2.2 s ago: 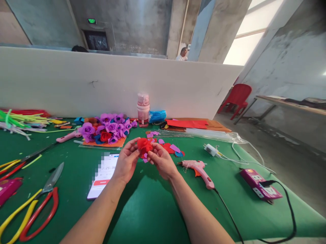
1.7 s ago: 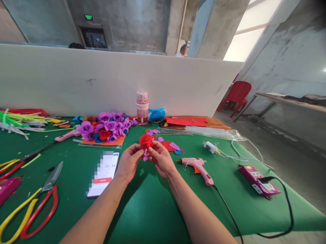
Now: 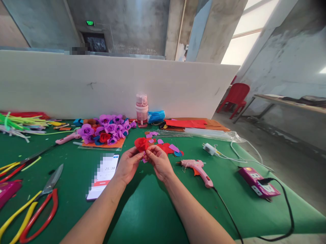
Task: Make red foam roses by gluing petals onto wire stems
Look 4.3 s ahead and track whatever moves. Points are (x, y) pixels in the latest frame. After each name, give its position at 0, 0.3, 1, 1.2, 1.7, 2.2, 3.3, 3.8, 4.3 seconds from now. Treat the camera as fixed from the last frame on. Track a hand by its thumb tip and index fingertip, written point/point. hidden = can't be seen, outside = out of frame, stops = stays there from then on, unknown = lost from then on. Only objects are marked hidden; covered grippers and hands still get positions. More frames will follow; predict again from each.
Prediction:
right hand: (146, 151)/(148, 150) (145, 151)/(147, 152) (147, 150)/(144, 146) (146, 151)/(143, 147) (148, 149)/(145, 148) (145, 150)/(146, 149) (149, 149)/(149, 149) (148, 147)/(148, 152) (202, 174)/(207, 177)

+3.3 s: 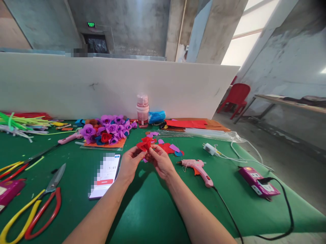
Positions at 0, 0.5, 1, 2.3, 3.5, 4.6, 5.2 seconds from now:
red foam rose: (145, 144) (139, 145) (140, 146) (146, 150) (146, 150) (143, 147) (144, 148)
pink hot glue gun: (198, 168) (198, 168) (199, 169) (170, 153) (171, 153) (202, 168) (203, 168)
left hand: (148, 151)/(147, 145) (145, 150)/(144, 147) (148, 151)/(148, 149) (150, 157)/(150, 157) (151, 157)/(151, 157) (147, 153)/(149, 153) (148, 154)/(148, 152)
right hand: (150, 149)/(150, 149) (149, 147)/(149, 152) (203, 173)/(207, 177) (175, 165)/(176, 171) (176, 166)/(176, 169) (198, 162)/(202, 162) (141, 154)/(143, 148)

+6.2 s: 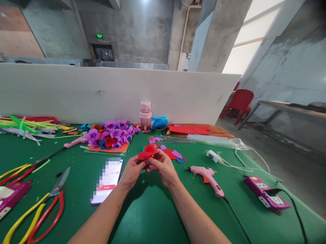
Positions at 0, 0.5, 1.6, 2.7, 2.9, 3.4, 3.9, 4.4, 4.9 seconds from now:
red foam rose: (148, 152) (147, 152) (148, 166) (153, 158) (154, 160) (153, 161) (149, 156) stops
left hand: (151, 160)/(153, 158) (149, 160)/(150, 160) (144, 157)/(144, 160) (147, 160)/(148, 156) (148, 162)/(151, 159) (147, 162)/(150, 157) (146, 159)/(146, 156) stops
right hand: (149, 159)/(151, 155) (149, 158)/(150, 154) (157, 156)/(149, 158) (160, 149)/(157, 153) (161, 149)/(158, 154) (158, 152)/(151, 157) (167, 145)/(156, 149) stops

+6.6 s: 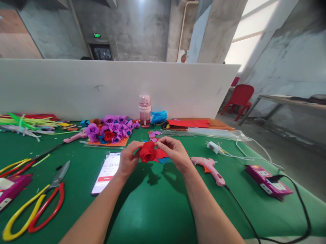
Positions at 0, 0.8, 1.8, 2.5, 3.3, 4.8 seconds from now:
red foam rose: (148, 152) (148, 152) (146, 149) (149, 147) (150, 148) (142, 141)
right hand: (157, 143)/(156, 146) (154, 152)/(154, 151) (158, 141)/(155, 145) (158, 141)/(156, 144) (157, 142)/(156, 146) (145, 150)/(146, 146)

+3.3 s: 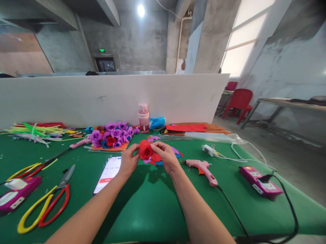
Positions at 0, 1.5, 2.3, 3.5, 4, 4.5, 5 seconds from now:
red foam rose: (146, 150) (139, 144) (142, 146) (147, 146) (145, 148) (144, 150) (145, 145)
right hand: (151, 145)/(150, 149) (141, 152)/(143, 149) (142, 152)/(144, 148) (146, 150)/(145, 146) (147, 153)/(144, 147) (149, 154)/(144, 150) (144, 151)/(147, 147)

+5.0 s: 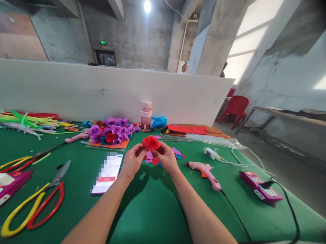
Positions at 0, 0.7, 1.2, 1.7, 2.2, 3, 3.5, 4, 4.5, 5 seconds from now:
red foam rose: (151, 144) (151, 146) (149, 149) (153, 154) (152, 152) (151, 153) (150, 150) stops
right hand: (150, 150)/(152, 146) (151, 153)/(151, 145) (162, 141)/(159, 140) (159, 142)/(155, 150) (171, 136)/(160, 139) (159, 143)/(156, 149) (157, 145)/(157, 147) (155, 147)/(155, 150) (158, 144)/(156, 149) (155, 146)/(155, 150)

